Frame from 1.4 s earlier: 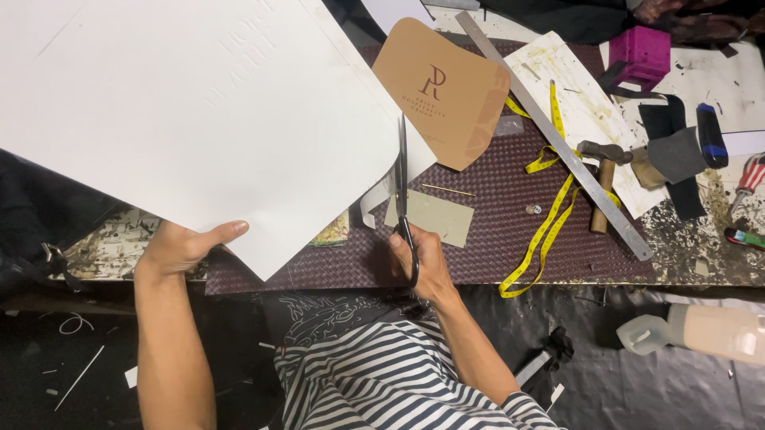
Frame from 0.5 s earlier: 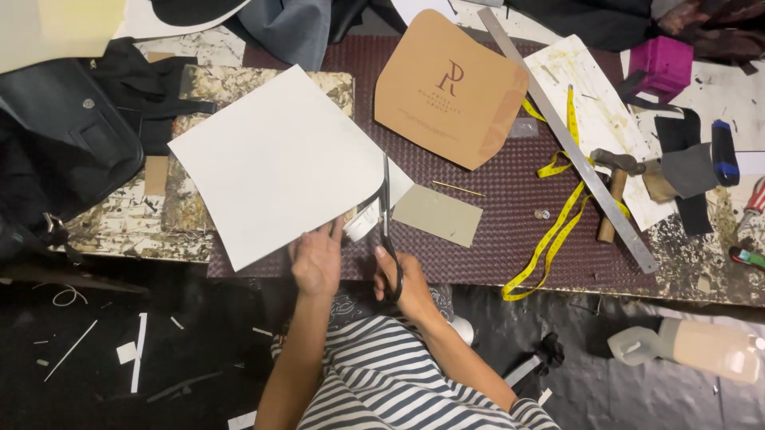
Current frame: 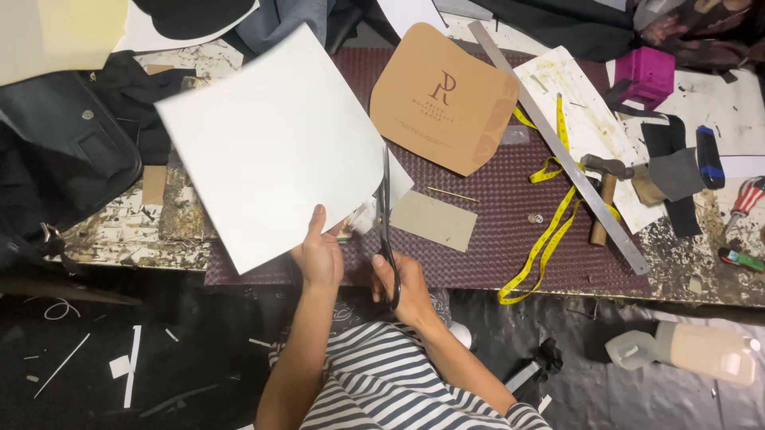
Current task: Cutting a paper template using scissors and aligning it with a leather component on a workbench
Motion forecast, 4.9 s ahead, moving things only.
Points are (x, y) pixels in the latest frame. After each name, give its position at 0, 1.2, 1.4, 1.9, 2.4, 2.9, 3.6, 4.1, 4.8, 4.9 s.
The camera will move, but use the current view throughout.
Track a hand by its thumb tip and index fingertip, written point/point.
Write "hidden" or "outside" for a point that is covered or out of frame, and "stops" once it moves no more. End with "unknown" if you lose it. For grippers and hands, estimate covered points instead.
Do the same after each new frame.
white paper template sheet: (275, 149) (197, 135) (197, 135) (193, 137) (191, 138) (190, 139) (192, 140) (192, 139) (190, 133) (187, 133)
left hand: (326, 213)/(306, 201) (313, 235)/(279, 223) (310, 231)/(275, 217) (311, 234)/(278, 219) (309, 239)/(279, 224) (308, 241)/(282, 226) (309, 247)/(284, 232) (316, 246)/(291, 231) (302, 230)/(273, 213) (302, 227)/(272, 210)
right hand: (373, 255)/(374, 290) (372, 257)/(355, 260) (372, 254)/(354, 259) (371, 252)/(353, 260) (369, 256)/(353, 261) (367, 255)/(350, 263) (368, 260)/(352, 263) (370, 257)/(351, 266) (368, 259)/(356, 269) (367, 258)/(356, 269)

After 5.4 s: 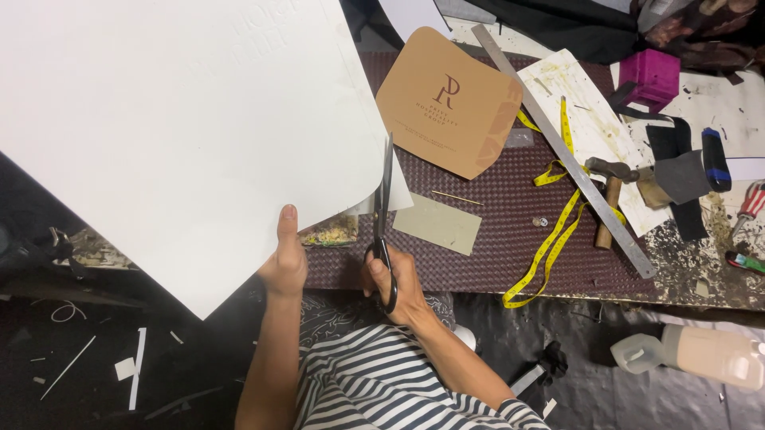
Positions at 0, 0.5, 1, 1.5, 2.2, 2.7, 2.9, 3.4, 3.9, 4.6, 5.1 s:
white paper template sheet: (194, 127) (194, 122) (196, 116) (199, 111) (204, 108) (206, 108) (212, 110) (228, 120) (226, 116) (225, 116) (243, 124)
black-handled scissors: (381, 222) (380, 222) (380, 224) (380, 224) (380, 224) (378, 223) (379, 223) (389, 217) (388, 216) (387, 215) (396, 206)
left hand: (294, 214)/(262, 194) (288, 212)/(259, 190) (282, 200)/(250, 173) (276, 193)/(240, 163) (273, 188)/(233, 154) (272, 190)/(235, 155) (275, 194)/(238, 158) (291, 211)/(261, 176) (285, 211)/(261, 177) (283, 210)/(258, 174) (300, 225)/(279, 197)
right hand: (370, 259)/(364, 277) (370, 258)/(366, 280) (369, 260)/(367, 282) (368, 263)/(370, 285) (367, 262)/(372, 285) (365, 262)/(371, 288) (366, 262)/(372, 285) (373, 253)/(374, 272) (372, 253)/(376, 272) (370, 254)/(377, 278) (378, 244)/(378, 265)

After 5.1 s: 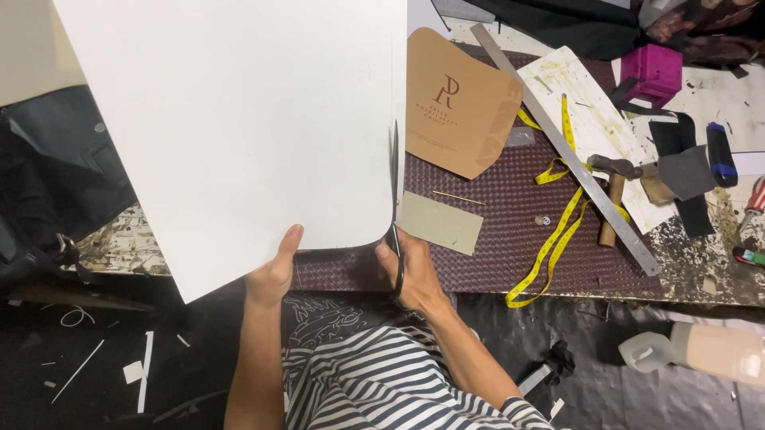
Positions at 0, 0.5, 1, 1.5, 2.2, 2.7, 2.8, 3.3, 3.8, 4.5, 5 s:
white paper template sheet: (241, 129) (244, 128) (269, 133) (273, 134) (291, 147) (292, 146) (292, 146) (302, 155) (294, 151) (276, 140) (277, 153)
black-handled scissors: (396, 208) (397, 208) (406, 199) (410, 194) (421, 188) (421, 185) (420, 184) (432, 179) (433, 181) (429, 187) (404, 203)
left hand: (300, 228)/(278, 200) (301, 227)/(279, 199) (310, 231)/(294, 207) (315, 234)/(300, 216) (317, 251)/(310, 243) (315, 242)/(312, 237) (317, 236)/(310, 229) (316, 248)/(304, 238) (299, 257)/(281, 224) (259, 252)/(233, 202) (247, 234)/(244, 238)
right hand: (377, 246)/(378, 266) (378, 245)/(382, 270) (386, 235)/(387, 264) (390, 229)/(391, 256) (405, 216)/(402, 241) (403, 215)/(405, 242) (403, 214)/(406, 244) (419, 207)/(414, 231) (417, 210)/(405, 241) (413, 222)/(408, 253) (389, 235)/(384, 272)

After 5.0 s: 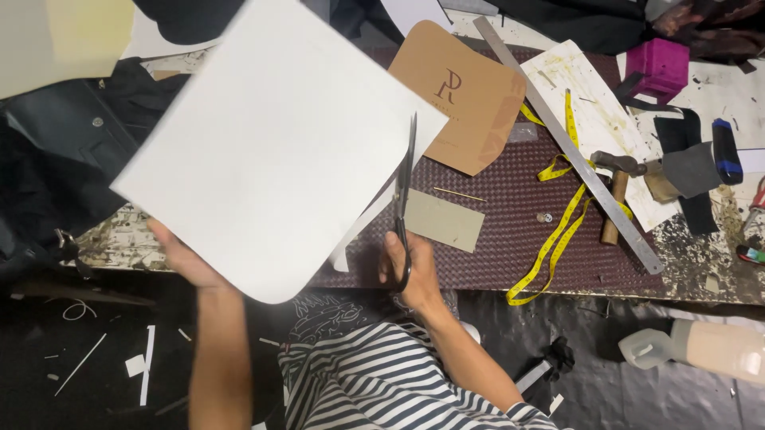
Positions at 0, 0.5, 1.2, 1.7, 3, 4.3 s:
white paper template sheet: (275, 149) (298, 185) (232, 150) (218, 134) (210, 127) (200, 110)
black-handled scissors: (403, 201) (388, 220) (396, 204) (394, 183) (397, 197) (395, 208)
left hand: (245, 232)/(242, 236) (307, 244)/(346, 230) (332, 225)/(376, 225) (337, 221)/(364, 211) (317, 224)/(315, 202) (280, 208)/(259, 176)
right hand: (387, 233)/(382, 270) (374, 237)/(372, 275) (383, 226)/(369, 265) (382, 208)/(366, 239) (383, 230)/(377, 260) (383, 246)/(385, 272)

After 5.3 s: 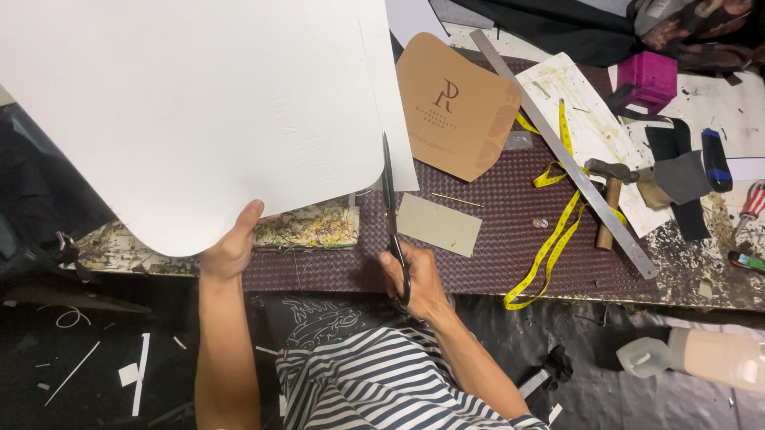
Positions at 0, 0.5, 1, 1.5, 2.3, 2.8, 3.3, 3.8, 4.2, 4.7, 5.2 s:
white paper template sheet: (197, 105) (196, 101) (241, 122) (244, 153) (214, 142) (216, 140) (209, 149) (213, 160) (214, 164) (224, 170) (238, 180)
black-handled scissors: (391, 217) (388, 219) (381, 226) (380, 244) (382, 231) (382, 230) (379, 223) (384, 218) (384, 218) (386, 214) (390, 206)
left hand: (260, 200)/(253, 183) (250, 200)/(252, 174) (267, 213)/(248, 194) (304, 212)/(269, 198) (305, 225)/(285, 204) (306, 224)/(290, 207) (303, 228)/(283, 205) (308, 245)/(297, 225) (306, 237)/(300, 223) (305, 243)/(304, 231) (313, 252)/(306, 238)
right hand: (380, 257)/(386, 283) (378, 257)/(386, 285) (370, 259)/(380, 286) (371, 275)/(379, 302) (368, 264)/(374, 282) (367, 262)/(374, 283) (366, 257)/(374, 279) (366, 254)/(375, 272) (367, 251)/(374, 270) (371, 250)/(379, 274) (373, 242)/(380, 264)

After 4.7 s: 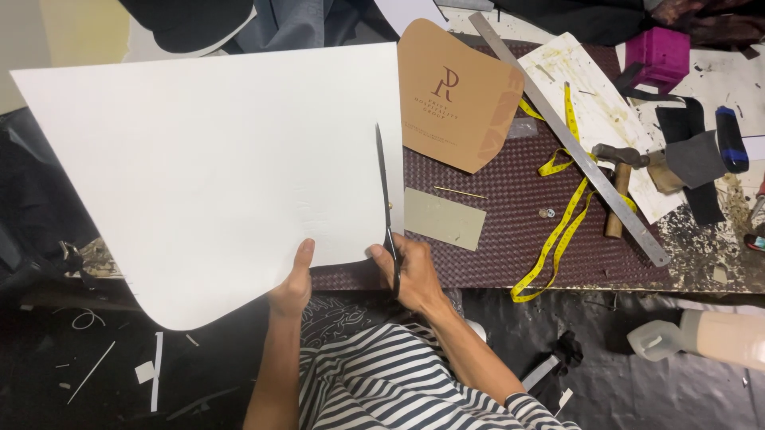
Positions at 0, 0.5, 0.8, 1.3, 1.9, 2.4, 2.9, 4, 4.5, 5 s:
white paper template sheet: (221, 173) (236, 182) (244, 186) (265, 195) (249, 208) (152, 281) (239, 210) (318, 194) (316, 191) (313, 186)
black-handled scissors: (388, 210) (392, 203) (394, 199) (408, 189) (511, 216) (510, 225) stops
white paper offcut strip: hidden hidden hidden (424, 138) (424, 138) (343, 217) (526, 319) stops
left hand: (307, 243)/(305, 232) (316, 252)/(309, 238) (320, 259)/(313, 248) (326, 274)/(323, 266) (290, 284)/(259, 262) (201, 325)/(207, 312) (270, 267)/(275, 261) (274, 286)/(252, 268) (272, 271)/(251, 267) (270, 267)/(247, 266)
right hand: (374, 250)/(383, 273) (376, 241)/(384, 263) (377, 237)/(385, 263) (390, 216)/(400, 248) (494, 243)/(519, 248) (439, 235)/(418, 215) (629, 420)/(609, 410) (401, 247)/(418, 216) (390, 251)/(408, 228) (386, 247)/(399, 227)

